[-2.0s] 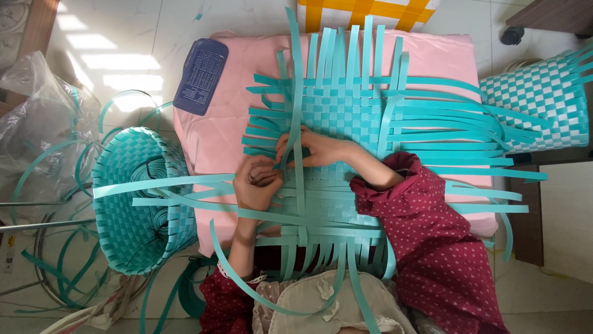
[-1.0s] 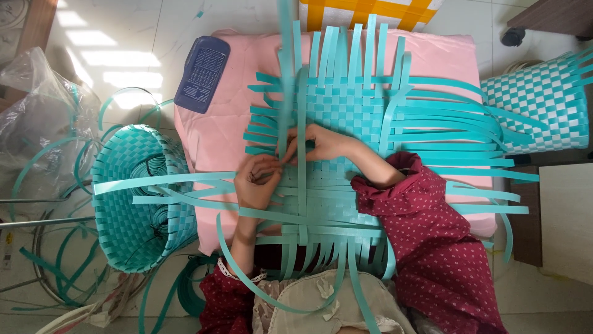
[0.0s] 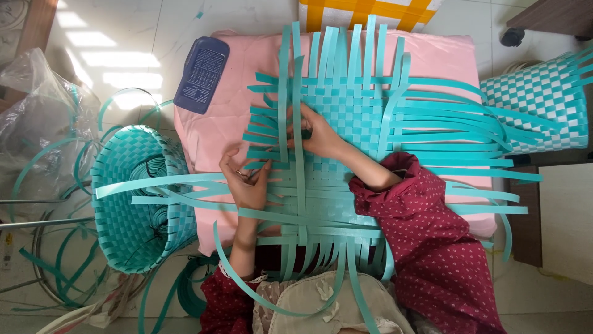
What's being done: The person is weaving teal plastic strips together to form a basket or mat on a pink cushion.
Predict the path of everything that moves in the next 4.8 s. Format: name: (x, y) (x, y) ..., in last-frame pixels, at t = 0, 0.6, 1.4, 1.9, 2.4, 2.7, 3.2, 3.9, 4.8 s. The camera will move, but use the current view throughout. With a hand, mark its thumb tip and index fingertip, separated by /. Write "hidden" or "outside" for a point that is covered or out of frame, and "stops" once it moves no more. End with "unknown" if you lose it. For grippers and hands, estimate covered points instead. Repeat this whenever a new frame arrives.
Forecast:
left hand: (264, 166)/(234, 151) (267, 164)/(262, 160) (266, 151)/(260, 141) (266, 148)/(246, 147) (264, 153)/(245, 151) (267, 157)/(245, 149) (270, 154)/(257, 145) (269, 153)/(248, 149) (297, 144)/(284, 130)
right hand: (284, 147)/(283, 122) (282, 150)/(274, 143) (280, 154)/(274, 143) (280, 153)/(273, 142) (281, 156)/(275, 144) (279, 155)/(273, 143) (278, 156)/(270, 141) (278, 158)/(269, 144) (283, 152)/(277, 145)

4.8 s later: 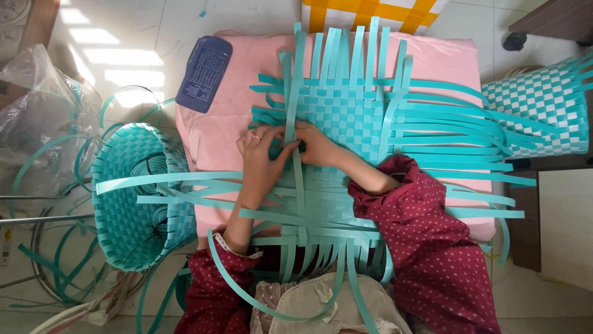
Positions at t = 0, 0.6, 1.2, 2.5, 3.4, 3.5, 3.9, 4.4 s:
light teal plastic strip: (289, 128) (255, 138) (271, 132) (277, 124) (278, 124) (279, 125) (276, 127) (269, 132)
left hand: (298, 145)/(286, 131) (256, 145)/(255, 151) (250, 149)/(261, 131) (274, 135)/(250, 115) (274, 130)/(273, 116) (278, 134)/(275, 122) (281, 138)/(270, 117) (279, 136)/(263, 138)
right hand: (284, 152)/(278, 145) (283, 156)/(280, 144) (281, 143)/(274, 132) (281, 138)/(276, 130) (291, 122)/(279, 119) (284, 118)/(274, 115) (277, 124)/(270, 114) (278, 125)/(276, 118)

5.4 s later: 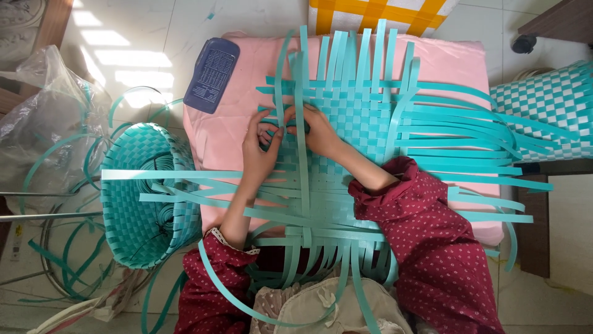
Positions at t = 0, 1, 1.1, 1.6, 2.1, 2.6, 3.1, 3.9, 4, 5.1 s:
light teal plastic strip: (282, 128) (281, 125) (283, 126) (281, 121) (285, 118) (282, 119) (280, 117) (289, 116) stops
left hand: (280, 131)/(268, 113) (279, 128)/(274, 125) (279, 130)/(277, 128) (276, 121)/(275, 122) (278, 120)/(275, 123) (281, 118)/(274, 114) (276, 117)/(278, 115) (278, 121)/(266, 97) (262, 117)/(245, 95) (296, 114)/(285, 79)
right hand: (286, 128)/(281, 118) (286, 131)/(282, 118) (288, 122)/(281, 108) (294, 113)/(288, 102) (293, 107)/(285, 94) (292, 111)/(278, 93) (284, 114)/(289, 104) (287, 100)/(298, 84) (289, 100)/(295, 88) (293, 101)/(289, 94)

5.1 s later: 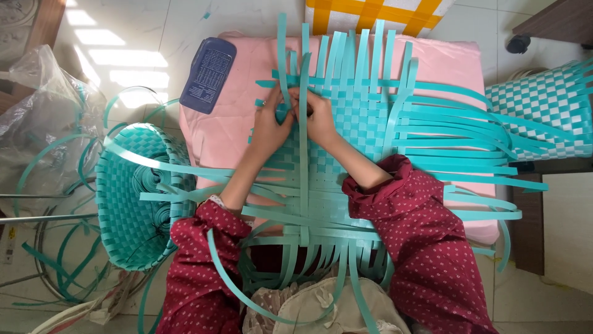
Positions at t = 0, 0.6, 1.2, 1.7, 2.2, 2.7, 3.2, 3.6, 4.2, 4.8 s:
left hand: (294, 113)/(283, 78) (284, 102)/(282, 98) (285, 102)/(280, 100) (278, 105)/(277, 81) (293, 102)/(284, 90) (288, 104)/(282, 105) (283, 102)/(285, 88) (283, 100)/(273, 83) (282, 94)/(276, 89) (282, 98)/(279, 83)
right hand: (291, 101)/(287, 94) (310, 70)/(298, 64) (321, 73)/(320, 50) (305, 94)/(309, 80) (300, 94)/(300, 92) (291, 96)/(283, 96) (293, 97)/(281, 100) (306, 90)/(296, 71) (286, 83)/(280, 76) (297, 91)/(289, 77)

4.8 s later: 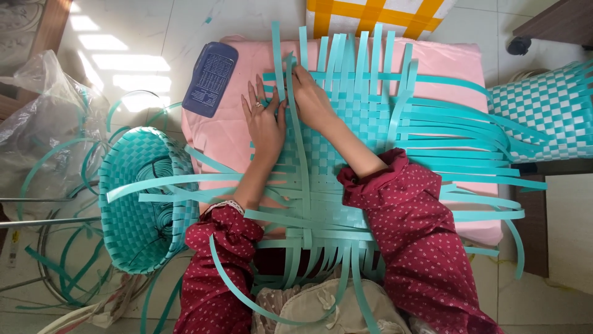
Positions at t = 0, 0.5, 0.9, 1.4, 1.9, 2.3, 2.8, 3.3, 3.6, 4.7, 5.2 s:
left hand: (281, 101)/(278, 86) (278, 100)/(263, 81) (282, 99)/(279, 99) (283, 93)/(274, 70) (278, 98)/(270, 75) (272, 105)/(265, 80) stops
right hand: (296, 94)/(288, 80) (285, 95)/(291, 87) (304, 90)/(287, 82) (310, 80)/(312, 77) (307, 82)/(310, 83) (274, 111)/(264, 86) (277, 123)/(270, 101) (280, 142)/(278, 106) (284, 160)/(272, 140) (283, 155)/(272, 139) (290, 148)/(281, 136)

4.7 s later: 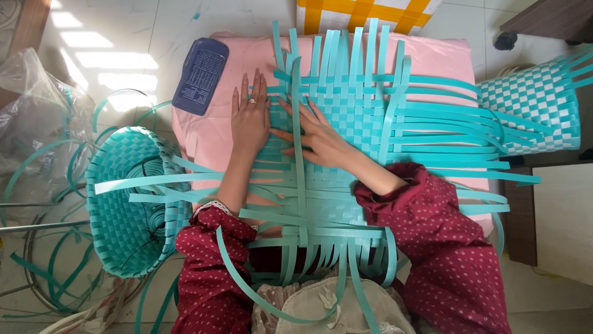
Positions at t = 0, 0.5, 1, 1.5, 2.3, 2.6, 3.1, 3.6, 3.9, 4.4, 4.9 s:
left hand: (269, 99)/(264, 77) (268, 99)/(264, 77) (270, 99)/(264, 78) (270, 99)/(265, 77) (253, 102)/(272, 65) (262, 100)/(288, 68) (272, 102)/(282, 74) (275, 67)/(278, 55) (284, 50)/(280, 54) (294, 61)/(299, 64) (271, 90)/(276, 66)
right hand: (280, 152)/(268, 135) (286, 145)/(277, 133) (282, 130)/(275, 117) (278, 114)/(274, 95) (333, 95)/(344, 68) (329, 104)/(334, 77) (306, 102)/(305, 79) (304, 98)/(301, 97) (305, 100)/(306, 99) (305, 102)/(304, 98) (303, 98)/(294, 78)

